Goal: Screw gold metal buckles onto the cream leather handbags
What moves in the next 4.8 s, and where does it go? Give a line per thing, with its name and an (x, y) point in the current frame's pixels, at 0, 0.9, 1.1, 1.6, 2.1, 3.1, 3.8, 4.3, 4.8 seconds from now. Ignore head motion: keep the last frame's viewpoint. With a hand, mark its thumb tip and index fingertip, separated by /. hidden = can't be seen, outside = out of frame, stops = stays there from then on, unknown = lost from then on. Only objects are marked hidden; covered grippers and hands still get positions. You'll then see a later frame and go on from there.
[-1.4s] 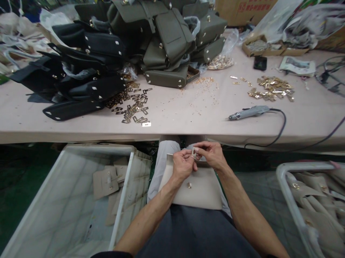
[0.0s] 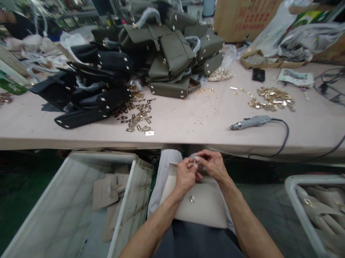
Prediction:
cream leather handbag: (196, 198) (186, 195) (182, 198) (181, 197) (185, 198) (196, 197) stops
gold buckle plate: (149, 133) (149, 133) (149, 133) (151, 139) (166, 137) (200, 159) (194, 161) stops
left hand: (202, 166)/(199, 165) (196, 164)/(196, 172) (193, 164)/(192, 173) (190, 165)/(190, 166) (191, 163)/(191, 167) (196, 162)/(198, 161) stops
right hand: (198, 160)/(198, 160) (174, 147)/(174, 144) (152, 147)/(147, 138) (151, 144)/(148, 143) (163, 141)/(161, 134) (199, 157)/(199, 154) (195, 157)/(195, 156) (195, 158)/(195, 156) (195, 162)/(192, 157)

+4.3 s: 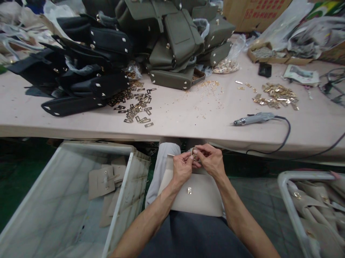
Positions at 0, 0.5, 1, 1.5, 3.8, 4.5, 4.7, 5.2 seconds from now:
cream leather handbag: (193, 188) (193, 188) (193, 189) (195, 188) (192, 186) (195, 177) stops
grey electric screwdriver: (255, 119) (255, 119) (255, 119) (255, 119) (261, 112) (254, 108) stops
left hand: (196, 155)/(199, 153) (196, 155)/(198, 152) (197, 155)/(199, 153) (199, 156)/(200, 160) (198, 158)/(198, 160) (198, 154)/(198, 156) stops
right hand: (195, 151)/(195, 148) (195, 154)/(193, 149) (196, 154)/(194, 150) (196, 152)/(193, 152) (265, 102)/(269, 103) (258, 97)/(260, 100) (259, 94)/(259, 100) (258, 97)/(260, 101)

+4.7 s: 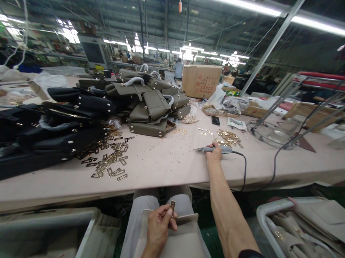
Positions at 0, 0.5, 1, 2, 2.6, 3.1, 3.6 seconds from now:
right hand: (214, 141)/(216, 145) (214, 142)/(217, 146) (215, 144)/(217, 146) (216, 145)/(220, 148) (217, 147)/(221, 150) (217, 148)/(222, 152) (217, 148)/(223, 153)

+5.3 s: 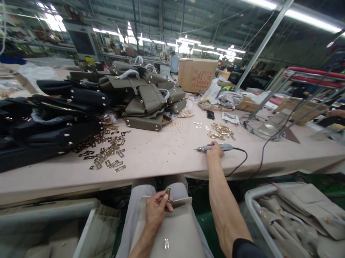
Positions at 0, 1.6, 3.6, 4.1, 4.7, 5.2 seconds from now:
right hand: (212, 141)/(217, 145) (219, 139)/(221, 145) unknown

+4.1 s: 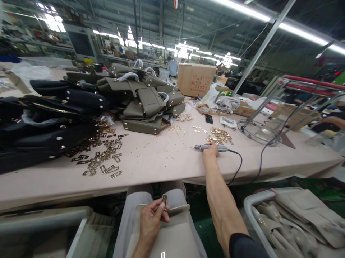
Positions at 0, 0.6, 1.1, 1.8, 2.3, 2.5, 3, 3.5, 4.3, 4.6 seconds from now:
cream leather handbag: (167, 237) (166, 237) (167, 238) (166, 246) (167, 252) (166, 253) (165, 256) (165, 257) (165, 245) (166, 242)
grey electric screwdriver: hidden (211, 148) (212, 148) (212, 152) (198, 181) (194, 184) (189, 186) (195, 177) (203, 163) (214, 148)
left hand: (166, 202)/(167, 201) (166, 202)/(167, 201) (166, 202)/(167, 201) (167, 201)/(168, 202) (166, 202)/(169, 206) (167, 202)/(169, 207) (166, 204)/(169, 209) (167, 206)/(170, 211) (166, 202)/(167, 202) (166, 202)/(167, 202)

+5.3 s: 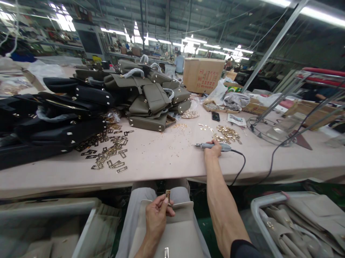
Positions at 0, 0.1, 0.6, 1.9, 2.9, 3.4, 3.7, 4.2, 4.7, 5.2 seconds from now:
cream leather handbag: (170, 235) (170, 235) (170, 235) (170, 247) stops
grey electric screwdriver: (214, 146) (213, 146) (214, 147) (214, 166) (196, 187) stops
right hand: (213, 140)/(217, 144) (213, 140)/(217, 144) (213, 139)/(217, 144) (213, 156)/(217, 159) (194, 177)/(198, 178) stops

